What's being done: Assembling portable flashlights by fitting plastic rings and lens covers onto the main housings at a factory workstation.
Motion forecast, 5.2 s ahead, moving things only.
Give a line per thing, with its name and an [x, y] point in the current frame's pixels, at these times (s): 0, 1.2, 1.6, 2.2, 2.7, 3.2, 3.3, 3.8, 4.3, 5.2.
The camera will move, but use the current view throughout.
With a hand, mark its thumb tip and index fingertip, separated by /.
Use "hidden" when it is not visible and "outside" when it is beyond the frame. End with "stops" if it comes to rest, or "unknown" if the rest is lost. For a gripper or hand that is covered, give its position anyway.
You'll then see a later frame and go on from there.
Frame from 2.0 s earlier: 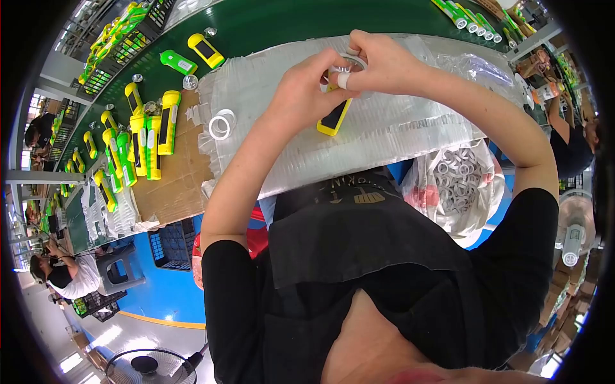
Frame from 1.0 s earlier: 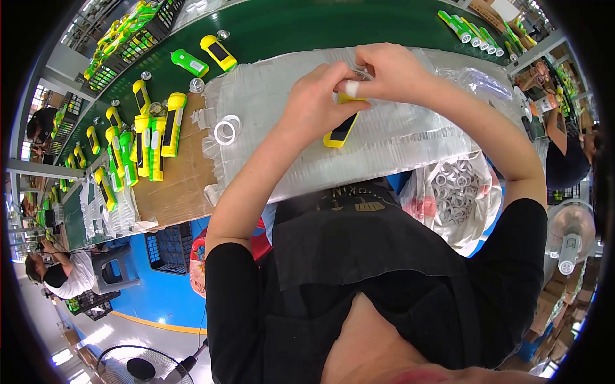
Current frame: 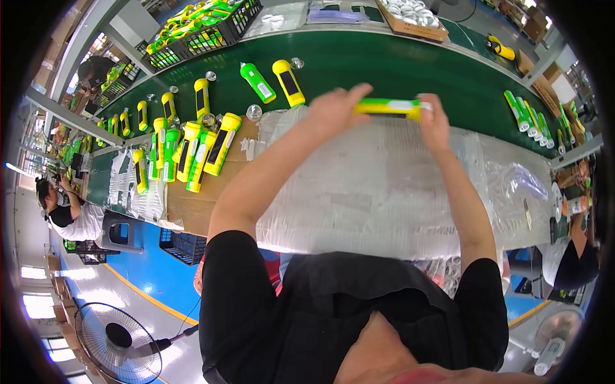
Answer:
yellow and green flashlight: [392, 108] [523, 119] stops
yellow and green flashlight: [288, 83] [377, 243] [391, 242] [418, 238] [384, 241] [392, 185] [389, 178] [375, 179] [386, 183] [392, 177]
white plastic ring: [426, 109] [529, 140] stops
white plastic ring: [272, 175] [272, 175] [272, 175] [272, 175] [272, 175] [272, 175] [274, 172] [376, 160] [400, 168] [415, 160]
left hand: [367, 116]/[367, 85] [386, 148]/[408, 172] [413, 216]/[424, 200] [409, 189]/[415, 167] [379, 220]/[395, 201] [303, 171]/[280, 138] [282, 180]/[269, 159] [376, 180]/[376, 167] [395, 195]/[394, 173] [414, 190]/[406, 167]
right hand: [424, 100]/[422, 95] [382, 227]/[360, 217] [407, 212]/[395, 194] [438, 215]/[424, 199] [384, 218]/[372, 205] [401, 171]/[390, 146] [391, 163]/[385, 143] [374, 166]/[376, 144] [406, 177]/[413, 145] [412, 178]/[431, 155]

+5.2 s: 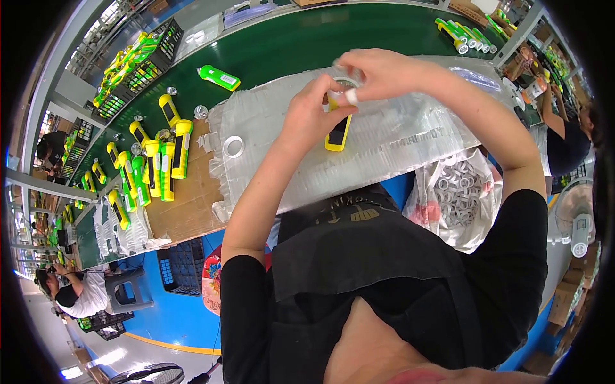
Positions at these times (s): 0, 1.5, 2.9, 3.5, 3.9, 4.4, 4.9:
yellow and green flashlight: [339, 121] [350, 136] [329, 25] [433, 28] stops
white plastic ring: [343, 86] [356, 100] [333, 24] [448, 37] stops
left hand: [353, 109]/[335, 91] [353, 117]/[341, 96] [371, 29]/[362, 9] [438, 199]/[442, 185] [425, 193]/[440, 173] [427, 186]/[439, 168] [416, 194]/[432, 181]
right hand: [342, 94]/[353, 74] [344, 108]/[348, 83] [438, 193]/[441, 190] [433, 210]/[448, 212] [431, 215]/[446, 200] [439, 203]/[454, 202] [435, 208]/[448, 201]

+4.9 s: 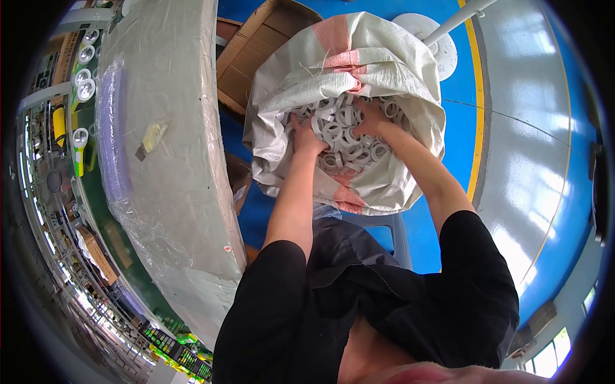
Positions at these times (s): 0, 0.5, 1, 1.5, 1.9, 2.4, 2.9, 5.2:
bunch of white plastic rings: [338, 128] [327, 135] [330, 134] [335, 124] [358, 118] [129, 325] [226, 369] [224, 382]
left hand: [325, 144]/[315, 110] [323, 155]/[307, 125] [339, 148]/[326, 124] [342, 150]/[328, 116] [366, 150]/[346, 108] [166, 288]/[116, 251] [239, 359]/[219, 353] [215, 366]/[210, 367]
right hand: [355, 131]/[354, 96] [342, 137]/[331, 111] [337, 148]/[334, 120] [344, 143]/[342, 103] [375, 125]/[367, 73] [130, 304]/[81, 266] [230, 365]/[211, 356] [227, 331]/[210, 326]

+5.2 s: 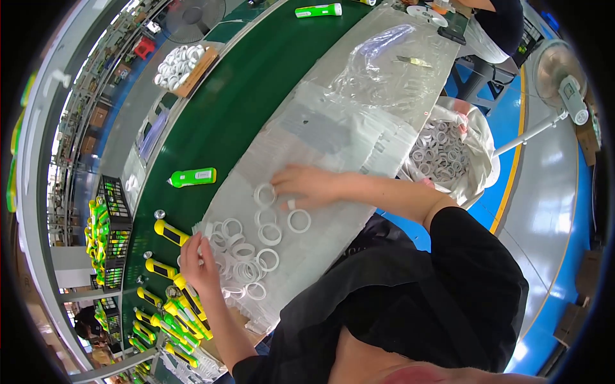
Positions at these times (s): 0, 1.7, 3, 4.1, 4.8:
left hand: [205, 238]/[200, 231] [364, 45]/[359, 45] [370, 31]/[367, 34] [370, 66]/[378, 38] [371, 68]/[378, 40]
right hand: [288, 203]/[275, 185] [370, 62]/[377, 60] [368, 64]/[378, 51] [383, 61]/[386, 61] [378, 53]/[392, 53]

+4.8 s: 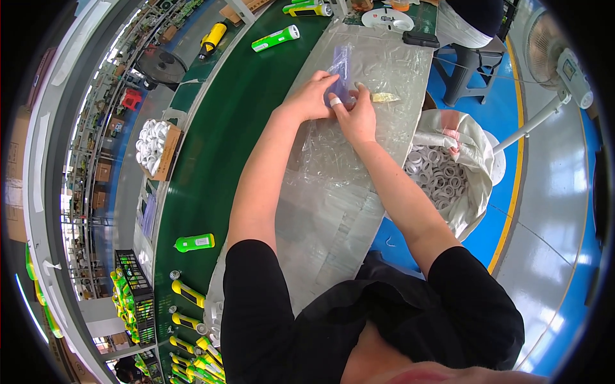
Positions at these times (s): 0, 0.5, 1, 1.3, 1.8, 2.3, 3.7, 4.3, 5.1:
stack of clear bluish lens covers: [337, 88] [337, 91] [338, 96] [339, 95] [341, 95] [333, 99] [281, 243] [283, 260] [281, 239]
clear plastic bag: [348, 108] [349, 110] [348, 112] [348, 111] [349, 113] [347, 114] [339, 112] [341, 112] [301, 169]
left hand: [335, 114]/[336, 74] [339, 113]/[339, 77] [335, 113]/[341, 75] [335, 114]/[342, 75] [336, 114]/[341, 75] [335, 117]/[332, 76] [287, 267]/[284, 214] [289, 277]/[280, 231] [288, 258]/[278, 209]
right hand: [337, 95]/[356, 87] [347, 83]/[352, 80] [354, 83]/[354, 77] [354, 83]/[353, 76] [354, 84]/[353, 75] [353, 87]/[351, 79] [348, 77]/[360, 70] [328, 92]/[312, 74] [311, 230]/[278, 214]

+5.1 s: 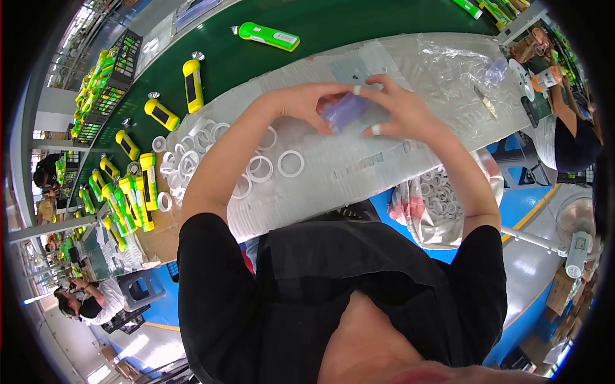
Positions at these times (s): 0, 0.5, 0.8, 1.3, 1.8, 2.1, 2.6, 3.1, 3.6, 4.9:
yellow and green flashlight: [268, 36] [268, 36] [268, 36] [268, 36] [268, 36] [269, 34] [275, 23] [265, 124] [261, 239] [250, 226]
stack of clear bluish lens covers: [344, 110] [340, 116] [356, 114] [311, 131] [314, 128] [323, 126] stops
left hand: [327, 133]/[356, 88] [315, 122]/[328, 97] [342, 128]/[340, 97] [303, 154]/[284, 116] [307, 146]/[301, 115] [292, 155]/[279, 126] [272, 147]/[264, 128] [241, 109]/[271, 104] [278, 213]/[285, 182] [260, 192]/[274, 174]
right hand: [370, 127]/[358, 90] [345, 123]/[350, 96] [360, 121]/[362, 86] [323, 135]/[319, 98] [322, 131]/[317, 98] [298, 48]/[305, 21] [278, 34]/[287, 18] [268, 132]/[283, 84] [263, 203]/[261, 178] [265, 189]/[257, 177]

